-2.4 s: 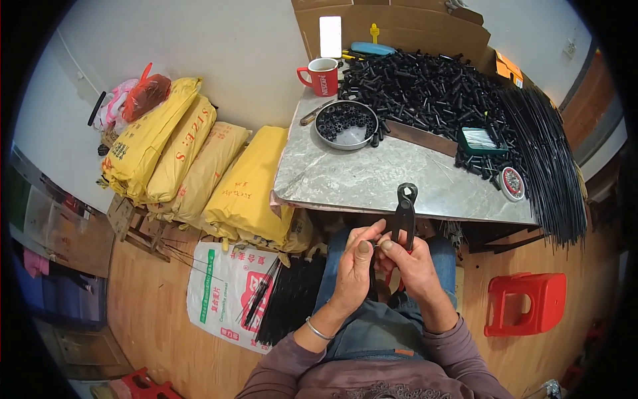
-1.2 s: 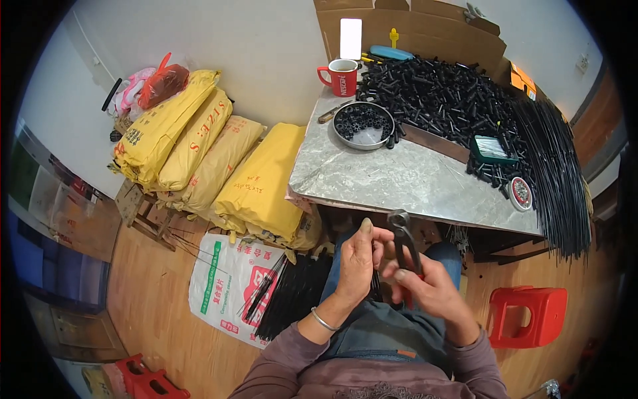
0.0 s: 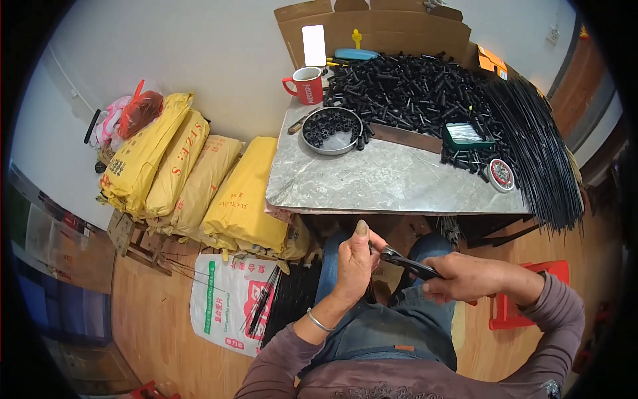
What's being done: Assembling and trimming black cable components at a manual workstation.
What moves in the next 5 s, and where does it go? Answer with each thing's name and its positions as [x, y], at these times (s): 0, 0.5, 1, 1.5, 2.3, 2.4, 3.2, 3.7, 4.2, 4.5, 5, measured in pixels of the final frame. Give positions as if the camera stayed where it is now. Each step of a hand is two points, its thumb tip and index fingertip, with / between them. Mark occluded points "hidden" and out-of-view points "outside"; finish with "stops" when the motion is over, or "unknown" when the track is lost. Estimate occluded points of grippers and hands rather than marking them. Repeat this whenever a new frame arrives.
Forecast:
red-handled pincers: [419, 268] [406, 257] [422, 177] [426, 182] [426, 182] [426, 182] [426, 182] [426, 182] [431, 177] [442, 177] [551, 171]
black umbrella rib assembly: [371, 279] [373, 279] [225, 274] hidden hidden hidden hidden hidden hidden hidden hidden
bundle of black umbrella ribs: hidden hidden hidden hidden [523, 126] [521, 119] [453, 86] [351, 77] [363, 76] [385, 90] [410, 112]
left hand: [362, 224]/[386, 250] [359, 213]/[384, 233] [152, 208]/[167, 217] [277, 264]/[272, 261] [304, 249]/[292, 249] [307, 250]/[296, 247] [442, 50]/[461, 69] [378, 50]/[378, 59] [367, 52]/[378, 57] [401, 75]/[408, 76] [433, 94]/[435, 93]
right hand: [425, 289]/[423, 282] [407, 268]/[412, 259] [413, 189]/[429, 176] [512, 146]/[519, 142] [529, 134]/[529, 136] [530, 128]/[531, 130] [481, 131]/[485, 118] [384, 155]/[384, 160] [427, 164]/[428, 159] [438, 187]/[444, 177] [428, 170]/[421, 172]

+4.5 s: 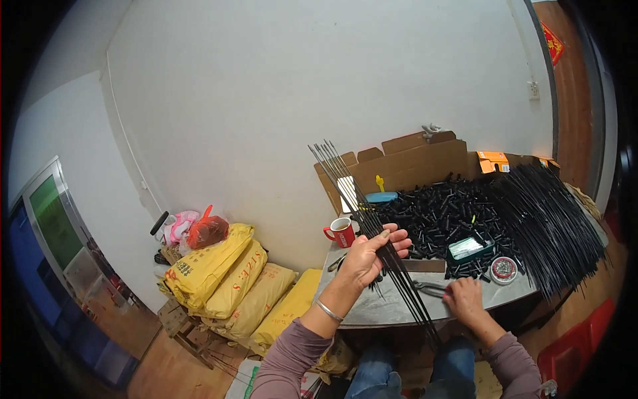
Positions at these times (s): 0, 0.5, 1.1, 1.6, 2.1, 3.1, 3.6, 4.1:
red-handled pincers: [441, 291] [472, 272] stops
bundle of black umbrella ribs: [379, 241] [397, 253] [384, 245] [387, 252] [382, 281] [419, 298] [413, 283] [418, 279]
left hand: [387, 230]/[396, 227] [405, 240]/[415, 235] [399, 248]/[408, 248] [402, 255]/[414, 252] [405, 292]/[418, 292] [420, 333]/[426, 289] [425, 278]/[432, 276] [428, 277]/[436, 274]
right hand: [446, 298]/[450, 289] [416, 290]/[414, 292] [439, 271]/[438, 276] [501, 204]/[507, 182] [413, 260]/[406, 251] [411, 298]/[403, 299] [426, 293]/[418, 280] [466, 249]/[468, 247]

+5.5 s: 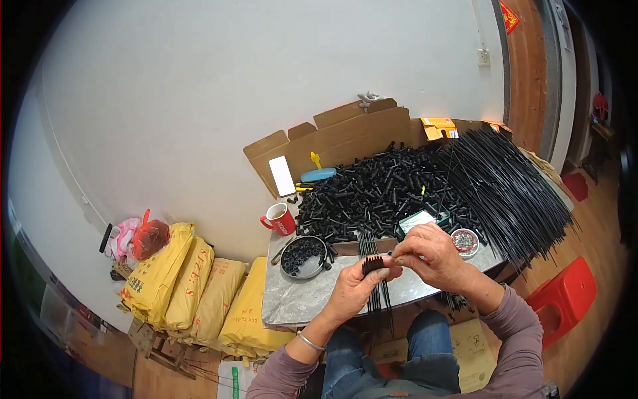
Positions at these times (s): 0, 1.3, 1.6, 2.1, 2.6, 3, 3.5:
thin silver wire: [401, 253] [396, 259] [396, 259] [389, 258] [384, 258] [376, 260] [372, 259]
right hand: [400, 261]/[401, 256] [400, 259]/[401, 256] [396, 264]/[398, 258] [395, 259]/[398, 254] [392, 258]/[394, 254] [386, 266]/[383, 256] [383, 261]/[380, 253]

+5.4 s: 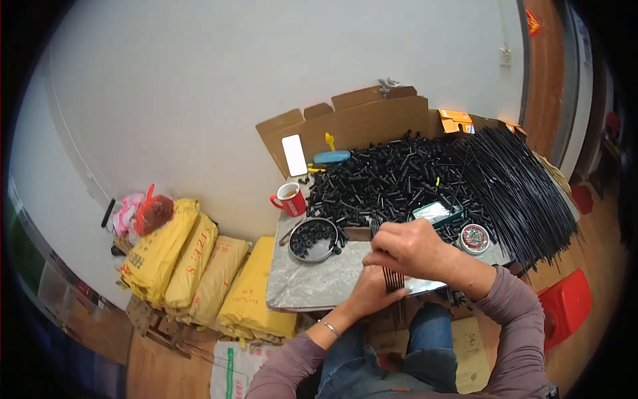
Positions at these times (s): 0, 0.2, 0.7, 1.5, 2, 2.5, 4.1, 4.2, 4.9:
bundle of black umbrella ribs: [393, 277] [387, 275] [385, 274] [381, 274] [380, 268] stops
thin silver wire: [379, 250] [373, 246] [373, 242] [420, 317] [420, 269] [433, 295] [436, 283] [436, 283] [435, 299]
thin silver wire: hidden hidden hidden [409, 204] [364, 217] stops
left hand: [404, 293]/[404, 271] [402, 304]/[398, 264] [398, 301]/[386, 259] [391, 306]/[383, 266] stops
right hand: [370, 262]/[385, 250] [376, 258]/[379, 249] [378, 243]/[374, 237] [429, 205]/[431, 203] [388, 223]/[387, 220] [390, 224]/[390, 222] stops

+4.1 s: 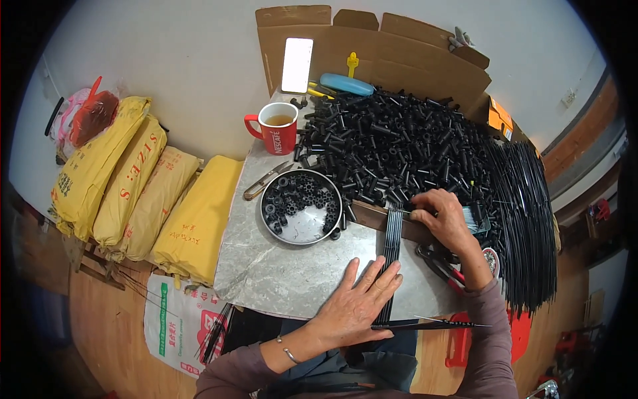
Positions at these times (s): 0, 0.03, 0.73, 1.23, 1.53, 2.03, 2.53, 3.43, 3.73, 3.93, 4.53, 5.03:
thin silver wire: [454, 322] [453, 322] [446, 340] [451, 329] [447, 326] [435, 347] [428, 350] [431, 351] [432, 350] [432, 350] hidden hidden
left hand: [395, 330]/[398, 278] [394, 331]/[397, 278] [389, 333]/[395, 276] [389, 333]/[396, 277] [390, 331]/[397, 277] [384, 342]/[394, 289] [379, 348]/[394, 289] [381, 339]/[392, 287] unknown
right hand: [417, 211]/[418, 204] [418, 214]/[418, 207] [415, 210]/[413, 209] [421, 218]/[421, 214] [423, 203]/[423, 202] [467, 220]/[469, 219] [417, 211]/[419, 207] [405, 212]/[405, 209] [404, 212]/[402, 207] [404, 213]/[401, 207] [403, 210]/[401, 196] [414, 213]/[409, 201]

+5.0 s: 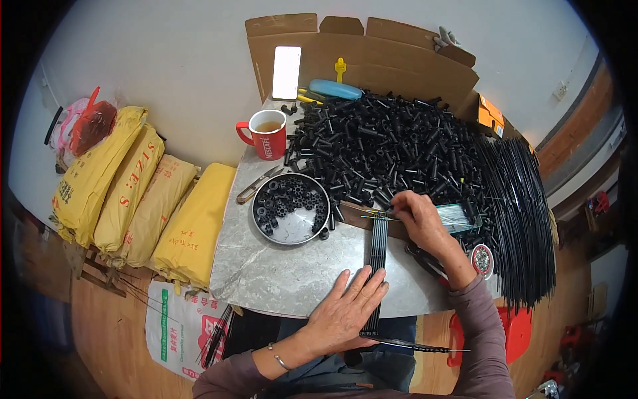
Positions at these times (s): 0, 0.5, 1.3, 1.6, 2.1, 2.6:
bundle of black umbrella ribs: hidden [373, 278] [349, 371] [355, 376] [413, 285] [339, 344]
right hand: [403, 212]/[397, 200] [375, 262]/[363, 246] [353, 378]/[356, 375] [363, 384]/[358, 378] [357, 372]/[351, 355] [329, 372]/[319, 357]

